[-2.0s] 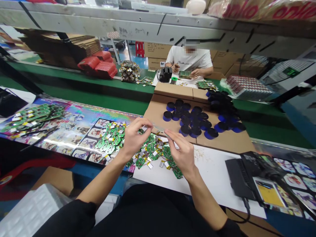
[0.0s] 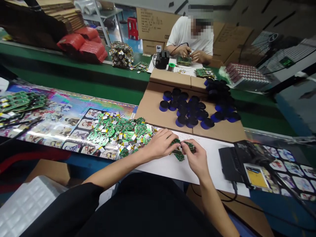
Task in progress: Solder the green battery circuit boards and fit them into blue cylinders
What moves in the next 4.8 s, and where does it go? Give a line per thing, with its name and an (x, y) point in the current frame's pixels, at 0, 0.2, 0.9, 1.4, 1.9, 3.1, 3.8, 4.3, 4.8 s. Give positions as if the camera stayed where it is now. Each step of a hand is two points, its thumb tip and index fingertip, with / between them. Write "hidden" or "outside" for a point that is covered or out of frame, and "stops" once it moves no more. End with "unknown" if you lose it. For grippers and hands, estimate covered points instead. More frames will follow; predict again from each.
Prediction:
green circuit board strip: (182, 145) (173, 136) (127, 122) hidden hidden hidden hidden hidden hidden
green circuit board strip: (178, 155) (178, 155) (169, 144) (179, 147) (153, 134) hidden hidden hidden hidden
green circuit board panel: (105, 130) (105, 130) (105, 130) (105, 130) (105, 130) (90, 113) (152, 117) (171, 120) (172, 141)
left hand: (180, 144)/(178, 140) (174, 134)/(169, 136) (132, 118)/(131, 117) (175, 144)/(178, 138) (156, 125)/(151, 134) (90, 105)/(85, 102) (155, 118)/(155, 115) (171, 116)/(170, 109) (171, 124)/(166, 128)
right hand: (183, 142)/(181, 145) (175, 132)/(172, 139) (167, 137)/(168, 136) (178, 149)/(183, 150) (159, 128)/(157, 137) (149, 132)/(146, 133) (165, 128)/(165, 127) (183, 118)/(181, 130) unknown

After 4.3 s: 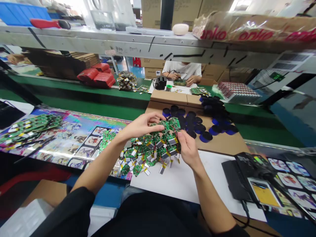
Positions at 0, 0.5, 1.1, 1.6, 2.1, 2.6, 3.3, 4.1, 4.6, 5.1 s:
green circuit board panel: (165, 135) (168, 154) (168, 152) (158, 149) (158, 141) (146, 145) (147, 144) hidden hidden hidden
green circuit board strip: hidden hidden hidden hidden hidden (178, 158) (181, 160) (167, 154) hidden hidden
green circuit board strip: hidden hidden hidden hidden hidden (184, 168) (184, 168) (184, 168) (184, 168) (184, 160)
left hand: (166, 131)/(166, 125) (168, 138)/(165, 142) (164, 137)/(164, 145) (155, 130)/(157, 140) (149, 132)/(146, 128) (145, 135)/(139, 146) (149, 138)/(150, 138) (168, 147)/(163, 153) (140, 131)/(137, 135) (161, 138)/(160, 141)

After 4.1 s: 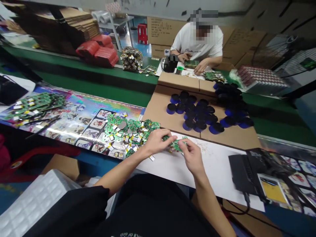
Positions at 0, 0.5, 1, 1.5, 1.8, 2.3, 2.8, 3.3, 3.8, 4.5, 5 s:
green circuit board strip: (193, 159) (193, 159) (191, 150) (175, 142) (145, 129) hidden hidden hidden hidden hidden hidden
green circuit board panel: (114, 126) (114, 126) (114, 126) (114, 126) (114, 126) (112, 124) (93, 109) (157, 128) (176, 146) (173, 139) (159, 126)
left hand: (177, 136)/(170, 142) (146, 117)/(143, 120) (169, 126)/(168, 128) (181, 136)/(174, 140) (149, 122)/(145, 130) (112, 127)/(106, 128) (92, 109)/(86, 110) (147, 123)/(147, 122) (169, 134)/(172, 140) (168, 132)/(169, 139) (158, 126)/(159, 129)
right hand: (178, 140)/(177, 143) (158, 129)/(157, 128) (195, 158)/(197, 158) (183, 140)/(182, 143) (158, 124)/(158, 134) (149, 133)/(147, 130) (133, 153)/(128, 154) (168, 123)/(159, 128) (188, 138)/(181, 151) (181, 133)/(174, 142) (180, 125)/(175, 130)

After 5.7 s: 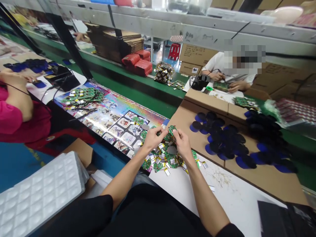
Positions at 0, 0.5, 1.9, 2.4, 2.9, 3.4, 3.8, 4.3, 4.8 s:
green circuit board strip: hidden hidden (196, 165) (196, 166) (211, 166) (192, 160) (184, 146) hidden hidden
left hand: (167, 130)/(163, 137) (170, 130)/(168, 134) (158, 132)/(159, 131) (161, 155)/(157, 141) (163, 153)/(163, 145) (193, 162)/(189, 164) (183, 148)/(173, 152) (170, 126)/(164, 125) (204, 152)/(203, 142)
right hand: (173, 129)/(177, 139) (173, 128)/(176, 136) (203, 160)/(201, 162) (197, 176)/(202, 176) (213, 179)/(217, 181) (204, 169)/(208, 160) (195, 148)/(186, 155) (180, 142)/(180, 142) outside

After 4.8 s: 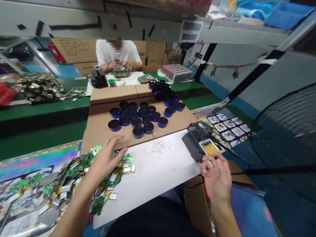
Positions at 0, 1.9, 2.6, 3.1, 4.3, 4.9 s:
soldering iron: (217, 142) (182, 154) (181, 154) (183, 158) (159, 167) (152, 158)
blue cylinder housing: (138, 132) (138, 132) (138, 132) (136, 135) (141, 172) (136, 173)
round green circuit board: hidden hidden hidden hidden (129, 162) (120, 149)
right hand: (215, 157)/(214, 154) (174, 150)/(177, 148) (174, 150)/(176, 148) (177, 154)/(180, 150) (148, 173)/(147, 167) (136, 165)/(140, 155)

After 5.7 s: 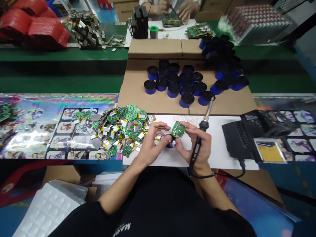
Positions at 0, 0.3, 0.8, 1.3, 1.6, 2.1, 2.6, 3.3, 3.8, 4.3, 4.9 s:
soldering iron: (200, 137) (211, 143) (199, 145) (187, 147) (188, 146) (186, 144) (187, 138) (189, 144) (204, 139) (201, 150) (197, 150)
round green circuit board: (178, 130) (190, 137) (182, 140) (173, 139) (171, 140) (170, 138) stops
left hand: (171, 137)/(166, 128) (175, 147)/(172, 134) (175, 139)/(175, 136) (169, 136)/(167, 138) (167, 136)/(167, 137) (169, 134)/(167, 134) (171, 137)/(170, 138) (169, 139)/(169, 140) (167, 139)/(168, 141) stops
right hand: (175, 141)/(189, 131) (189, 147)/(202, 136) (183, 148)/(191, 137) (176, 147)/(177, 139) (175, 147)/(175, 141) (175, 143)/(173, 137) (173, 137)/(177, 132) (175, 145)/(175, 139) (204, 141)/(203, 128) (195, 149)/(197, 145) (190, 149)/(191, 147)

